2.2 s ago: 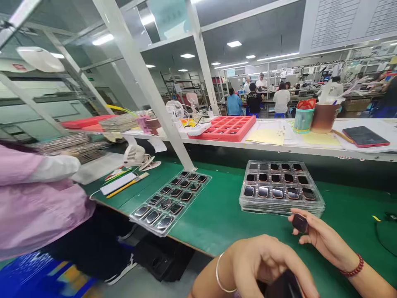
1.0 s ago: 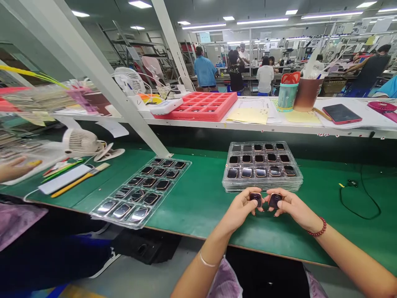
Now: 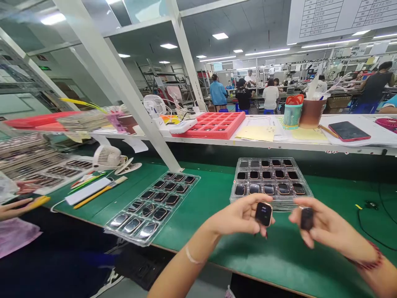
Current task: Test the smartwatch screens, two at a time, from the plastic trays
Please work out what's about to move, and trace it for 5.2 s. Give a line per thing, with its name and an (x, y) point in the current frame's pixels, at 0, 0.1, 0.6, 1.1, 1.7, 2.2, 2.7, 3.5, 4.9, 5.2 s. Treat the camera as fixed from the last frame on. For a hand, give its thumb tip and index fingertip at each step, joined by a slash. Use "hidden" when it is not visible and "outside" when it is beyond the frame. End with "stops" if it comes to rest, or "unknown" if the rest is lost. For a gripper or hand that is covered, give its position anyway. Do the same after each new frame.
square smartwatch with rose-gold rim: (264, 214) (270, 216) (271, 217) (270, 217) (272, 218) (270, 217) (271, 219) (272, 219) hidden (244, 164)
square smartwatch with rose-gold rim: (306, 219) (290, 212) (288, 218) (288, 219) (288, 219) (289, 218) (286, 221) (284, 219) hidden hidden
left hand: (258, 236)/(265, 202) (273, 230)/(279, 208) (275, 223)/(277, 214) (275, 223)/(276, 213) (271, 218)/(277, 210) (269, 217)/(275, 210) (270, 220)/(276, 213) (273, 218)/(277, 212) (244, 161)/(245, 161) (266, 163)/(264, 161)
right hand: (310, 237)/(295, 207) (291, 221)/(282, 202) (287, 222)/(280, 210) (288, 226)/(279, 211) (292, 219)/(281, 208) (292, 222)/(282, 210) (290, 224)/(279, 214) (288, 222)/(278, 212) (253, 159)/(254, 157) (272, 161)/(275, 161)

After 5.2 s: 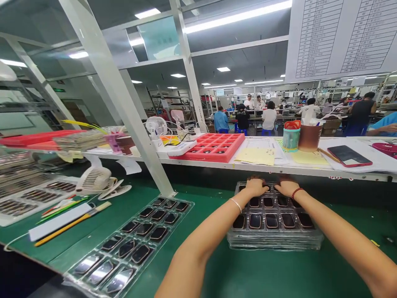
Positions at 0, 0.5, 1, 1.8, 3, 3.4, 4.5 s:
square smartwatch with rose-gold rim: hidden (277, 224) (275, 267) (278, 257) (276, 256) stops
square smartwatch with rose-gold rim: (281, 193) (286, 204) (296, 268) (296, 261) (294, 257) (295, 256) (297, 263)
left hand: (268, 188)/(265, 185) (284, 229)/(287, 225) (281, 259)/(281, 261) (276, 258)/(283, 244) (280, 264)/(283, 250) (278, 258)/(281, 251) (282, 261)/(282, 258)
right hand: (274, 185)/(277, 185) (285, 201)/(288, 201) (293, 259)/(289, 260) (300, 262)/(287, 246) (299, 257)/(286, 243) (299, 260)/(287, 247) (293, 261)/(288, 260)

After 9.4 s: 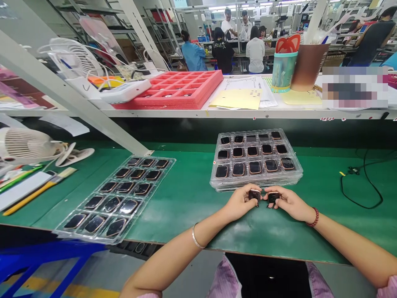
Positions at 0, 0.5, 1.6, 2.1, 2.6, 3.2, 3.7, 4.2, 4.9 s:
left hand: (258, 203)/(262, 192) (259, 201)/(261, 191) (260, 202)/(262, 193) (255, 206)/(262, 189) (258, 203)/(263, 192) (259, 202)/(262, 192) (261, 200)/(262, 194) (259, 193)/(262, 194) (259, 201)/(262, 190)
right hand: (274, 203)/(265, 192) (274, 203)/(266, 192) (274, 202)/(265, 192) (276, 201)/(267, 187) (273, 202)/(265, 191) (274, 201)/(265, 192) (273, 199)/(265, 195) (273, 200)/(269, 201) (273, 203)/(269, 195)

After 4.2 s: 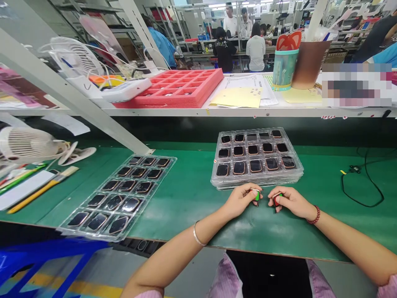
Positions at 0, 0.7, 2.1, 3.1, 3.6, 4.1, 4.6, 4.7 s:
square smartwatch with rose-gold rim: (277, 199) (277, 195) (279, 198) (273, 196) (274, 194) (277, 192) stops
left hand: (259, 192)/(262, 192) (259, 199)/(263, 188) (261, 195)/(265, 191) (259, 201)/(262, 190) (261, 205)/(262, 186) (260, 202)/(263, 186) (252, 185)/(265, 196) (252, 183)/(264, 196)
right hand: (273, 198)/(269, 199) (273, 201)/(269, 194) (273, 201)/(270, 199) (275, 202)/(266, 192) (275, 205)/(267, 186) (276, 197)/(270, 184) (279, 190)/(270, 190) (280, 185)/(270, 194)

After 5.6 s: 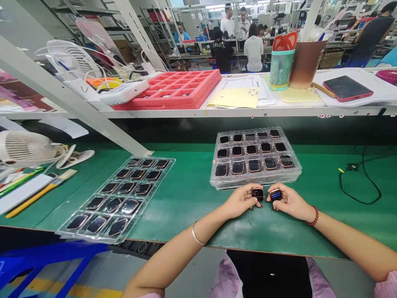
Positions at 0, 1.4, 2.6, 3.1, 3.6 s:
square smartwatch with rose-gold rim: (257, 195) (257, 196) (256, 195) (271, 270) outside
left hand: (260, 200)/(263, 190) (261, 203)/(263, 192) (259, 204)/(263, 189) outside/(290, 261) unknown
right hand: (272, 204)/(270, 194) (273, 202)/(268, 194) (277, 206)/(269, 196) (274, 204)/(269, 196) (282, 193)/(268, 189)

